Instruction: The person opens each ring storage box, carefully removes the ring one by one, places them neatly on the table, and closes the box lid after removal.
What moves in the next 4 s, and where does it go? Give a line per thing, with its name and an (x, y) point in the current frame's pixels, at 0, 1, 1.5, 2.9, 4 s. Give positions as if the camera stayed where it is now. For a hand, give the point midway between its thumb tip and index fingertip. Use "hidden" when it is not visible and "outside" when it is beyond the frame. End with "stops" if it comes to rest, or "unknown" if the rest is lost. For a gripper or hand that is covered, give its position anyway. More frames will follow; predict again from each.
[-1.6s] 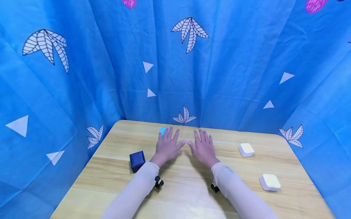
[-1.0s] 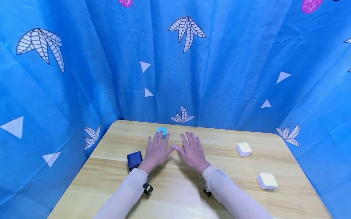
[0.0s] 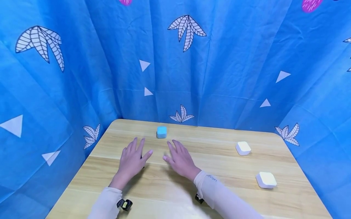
left hand: (145, 146) (132, 154) (128, 159) stops
right hand: (163, 149) (151, 155) (143, 156) (135, 158) (138, 160)

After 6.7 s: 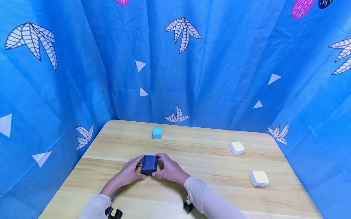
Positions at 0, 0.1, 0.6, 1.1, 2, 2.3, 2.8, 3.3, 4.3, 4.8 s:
right hand: (151, 165) (151, 165) (151, 164) (151, 163) (152, 159) (152, 157) (152, 155) (154, 153) (154, 158) (152, 162)

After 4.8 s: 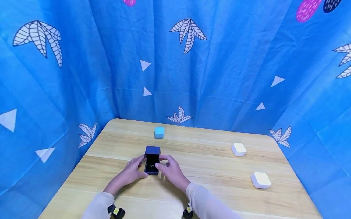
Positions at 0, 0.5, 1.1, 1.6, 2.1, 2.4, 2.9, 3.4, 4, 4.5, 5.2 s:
small metal ring: (152, 165) (152, 165) (152, 165) (152, 165) (152, 165) (152, 165) (152, 165) (152, 165) (151, 170) (149, 178) (148, 184)
right hand: (155, 161) (150, 165) (149, 165) (150, 166) (149, 166) (149, 166) (149, 165) (149, 165) (148, 170) (145, 177) (144, 183)

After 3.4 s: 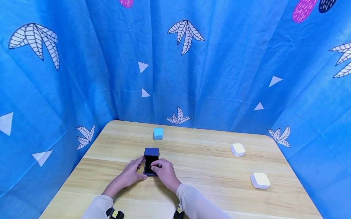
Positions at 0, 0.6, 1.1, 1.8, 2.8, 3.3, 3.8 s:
small metal ring: (151, 167) (150, 172) (148, 180) (147, 187) stops
right hand: (148, 167) (146, 172) (144, 179) (143, 186) (144, 185) (145, 184) (148, 175)

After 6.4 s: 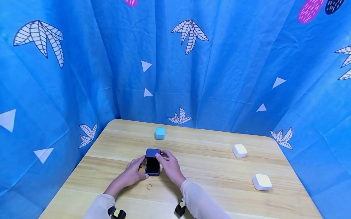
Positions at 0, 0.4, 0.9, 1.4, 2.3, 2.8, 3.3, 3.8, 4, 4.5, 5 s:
left hand: (145, 165) (145, 165) (144, 165) (145, 166) (145, 167) (145, 166) (145, 166) (144, 166) (143, 165) (142, 158) (144, 148)
right hand: (156, 153) (155, 154) (156, 156) (156, 158) (154, 166) (154, 166) (154, 166) (154, 164) (155, 162) (159, 156) (163, 148)

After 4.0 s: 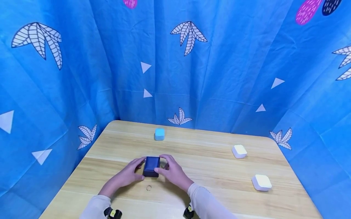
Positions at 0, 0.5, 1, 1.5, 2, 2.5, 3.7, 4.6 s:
light blue ring box: (160, 134) (160, 134) (160, 134) (160, 134) (160, 134) (160, 134) (160, 136) (164, 141)
left hand: (143, 167) (142, 159) (143, 149) (148, 141) (151, 136) (153, 133) (155, 137) (159, 143)
right hand: (155, 163) (159, 157) (162, 149) (164, 142) (162, 138) (161, 137) (160, 138) (164, 141)

